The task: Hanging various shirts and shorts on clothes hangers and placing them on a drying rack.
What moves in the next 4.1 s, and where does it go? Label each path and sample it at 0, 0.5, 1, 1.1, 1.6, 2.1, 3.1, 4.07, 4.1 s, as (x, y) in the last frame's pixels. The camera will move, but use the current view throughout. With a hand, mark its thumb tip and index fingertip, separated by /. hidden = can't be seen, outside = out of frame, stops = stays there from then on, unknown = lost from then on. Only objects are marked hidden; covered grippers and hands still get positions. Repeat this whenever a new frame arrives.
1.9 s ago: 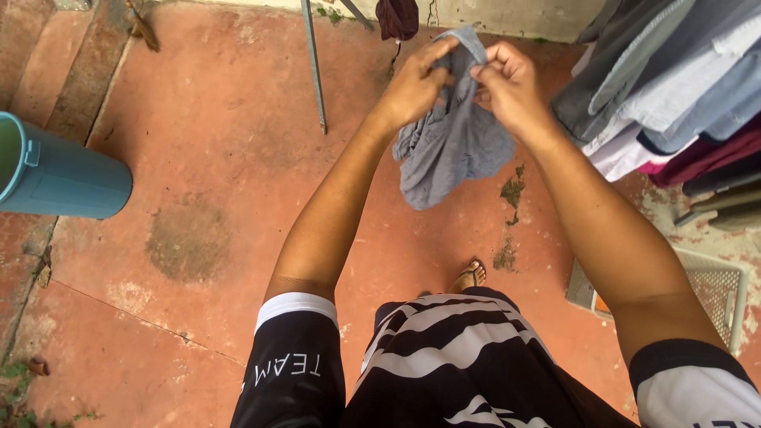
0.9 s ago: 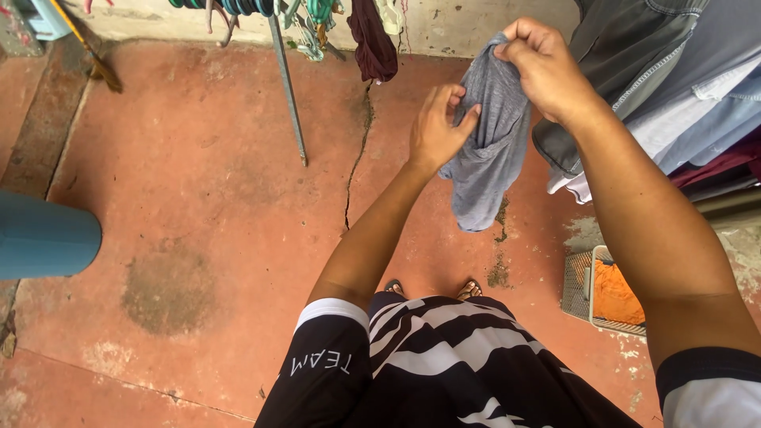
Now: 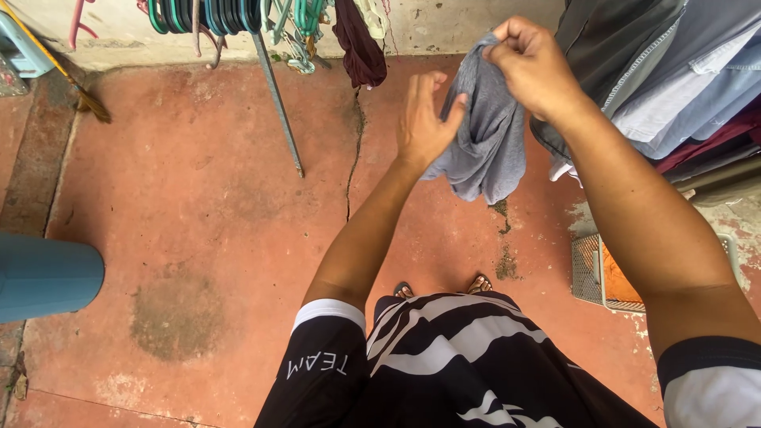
gray T-shirt: (485, 128) (491, 140) (461, 144) (455, 138) (450, 135) (440, 136) (444, 146) (450, 154) (449, 155)
left hand: (461, 97)/(441, 77) (442, 120)/(444, 104) (399, 80)/(411, 83) (401, 77)/(407, 84) (397, 67)/(398, 56) (407, 72)/(408, 62) (383, 105)/(380, 93) (409, 97)/(417, 95) (411, 93)/(420, 90)
right hand: (489, 47)/(491, 50) (515, 49)/(517, 55) (504, 74)/(526, 68) (501, 76)/(526, 71) (511, 99)/(508, 85) (510, 94)/(516, 90) (515, 100)/(519, 104) (500, 93)/(504, 93) (498, 97)/(501, 97)

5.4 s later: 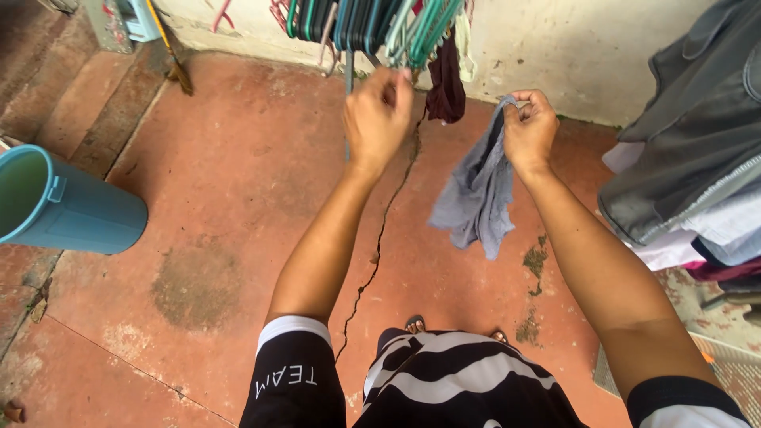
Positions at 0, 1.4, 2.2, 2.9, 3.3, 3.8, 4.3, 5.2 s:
gray T-shirt: (478, 188) (497, 185) (522, 175) (508, 197) (512, 192) (510, 202) (503, 207) (467, 186)
black plastic hanger: hidden (365, 27) (507, 153) (505, 148) (484, 134) (514, 141) (506, 148) (481, 118)
left hand: (406, 72)/(400, 89) (361, 16)/(353, 4) (468, 187)/(475, 171) (468, 163)/(471, 149) (455, 184)/(455, 170) (427, 134)/(428, 136) (440, 150)/(449, 147) (456, 112)/(454, 110)
right hand: (508, 103)/(510, 101) (527, 105)/(528, 100) (553, 107)/(555, 88) (534, 146)/(532, 128) (533, 144)/(533, 127) (562, 165)/(558, 137) (555, 169)/(549, 142) (580, 153)/(579, 134)

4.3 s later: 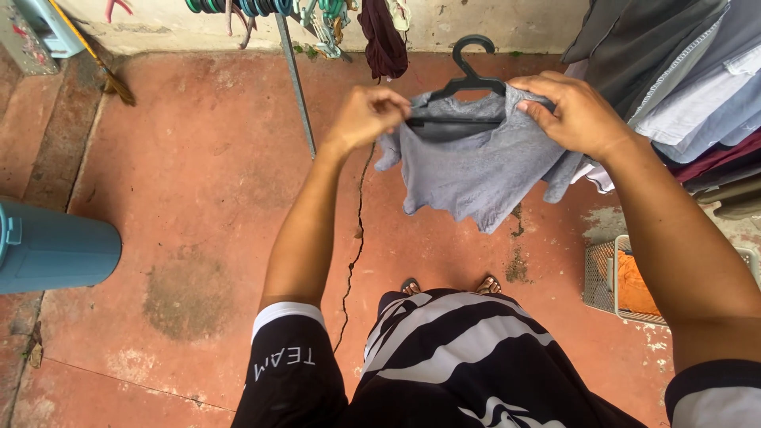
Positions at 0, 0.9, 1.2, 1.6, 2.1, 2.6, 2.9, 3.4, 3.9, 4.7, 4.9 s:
gray T-shirt: (476, 160) (434, 146) (430, 134) (438, 131) (430, 137) (420, 138) (428, 144) (462, 141) (486, 115) (534, 113) (526, 111)
black plastic hanger: (466, 97) (434, 70) (438, 56) (449, 55) (444, 69) (424, 56) (449, 57) (514, 0) hidden hidden hidden
left hand: (399, 114)/(408, 109) (405, 69)/(403, 67) (408, 57)/(407, 60) (421, 53)/(416, 60) (425, 48)/(415, 60) (405, 50)/(397, 54) (428, 71)/(433, 76) (503, 24)/(511, 23) outside outside outside
right hand: (520, 109)/(509, 81) (544, 87)/(539, 67) (520, 77)/(509, 61) (487, 125)/(476, 115) (449, 116)/(442, 99) (458, 105)/(463, 97) (495, 98)/(493, 88) (498, 115)/(508, 95) (512, 174)/(507, 166) (582, 43)/(611, 3) (563, 55)/(608, 5)

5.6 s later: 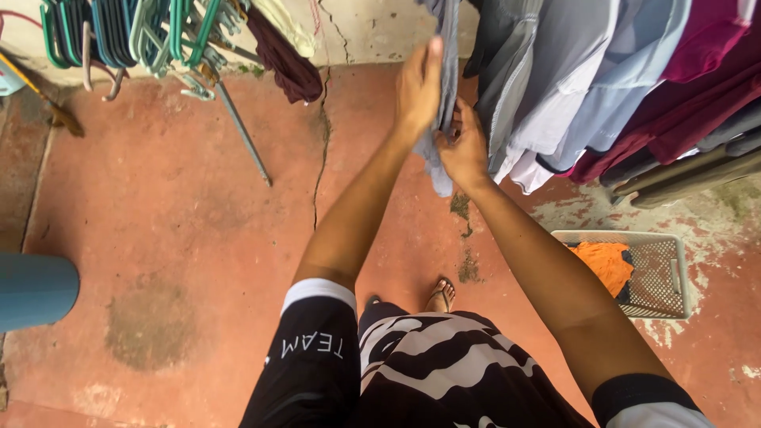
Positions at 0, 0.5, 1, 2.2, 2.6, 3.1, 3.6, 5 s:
orange sleeveless top: (604, 265) (604, 265) (604, 265) (604, 265) (549, 276) (578, 234) (595, 247) (331, 192)
left hand: (436, 44)/(435, 54) (412, 152)/(412, 148) (460, 199)/(460, 187) (529, 272)/(531, 266) (526, 270)/(528, 263) (553, 254)/(548, 252) (597, 221)/(595, 219) (277, 151)/(274, 150)
right hand: (438, 134)/(453, 94) (446, 171)/(443, 152) (477, 201)/(480, 187) (531, 270)/(533, 269) (533, 265)/(536, 267) (564, 256)/(567, 251) (623, 242)/(622, 235) (379, 119)/(384, 120)

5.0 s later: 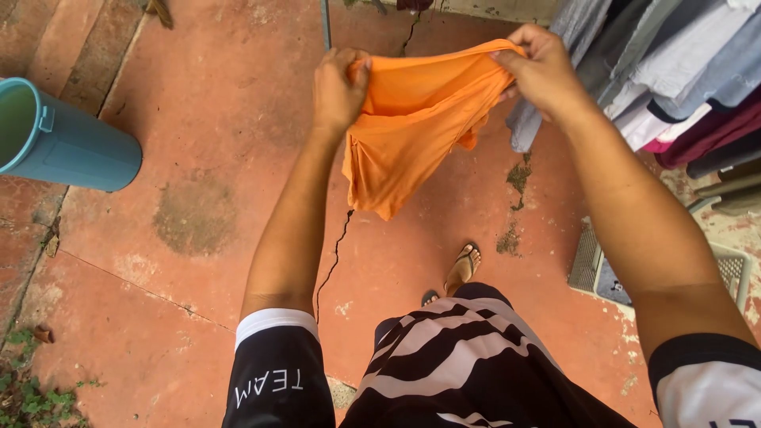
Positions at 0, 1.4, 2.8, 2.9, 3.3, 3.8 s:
orange sleeveless top: (410, 125) (426, 83) (412, 86) (420, 89) (427, 93) (437, 75)
left hand: (367, 61)/(363, 60) (456, 21)/(459, 38) outside outside/(369, 1) (341, 9)/(355, 18) (377, 26)/(385, 32)
right hand: (494, 50)/(499, 53) outside/(465, 0) (492, 87)/(481, 104) (505, 55)/(494, 70) (531, 20)/(520, 33) outside

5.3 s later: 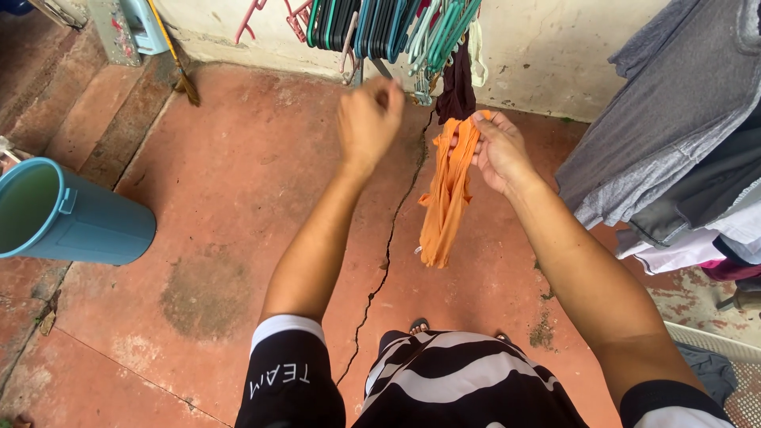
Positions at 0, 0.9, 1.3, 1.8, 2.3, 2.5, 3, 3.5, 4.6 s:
orange sleeveless top: (447, 190) (471, 171) (469, 180) (479, 184) (487, 188) (492, 197) (490, 201) (475, 189) (465, 207)
blue plastic hanger: hidden outside outside (348, 57) (519, 134) (529, 132) (466, 152) (464, 156) (493, 164)
left hand: (393, 81)/(395, 95) (393, 15)/outside outside (326, 86)/(335, 95) (472, 132)/(477, 145) (482, 131)/(490, 140) (429, 139)/(433, 144) (448, 148)/(446, 144) (393, 131)/(405, 119)
right hand: (478, 113)/(472, 118) (503, 92)/(497, 97) (502, 98)/(496, 102) (517, 103)/(512, 108) (524, 112)/(516, 113) (531, 120)/(525, 123) (592, 125)/(583, 131) (545, 125)/(536, 126) (541, 172)/(534, 156)

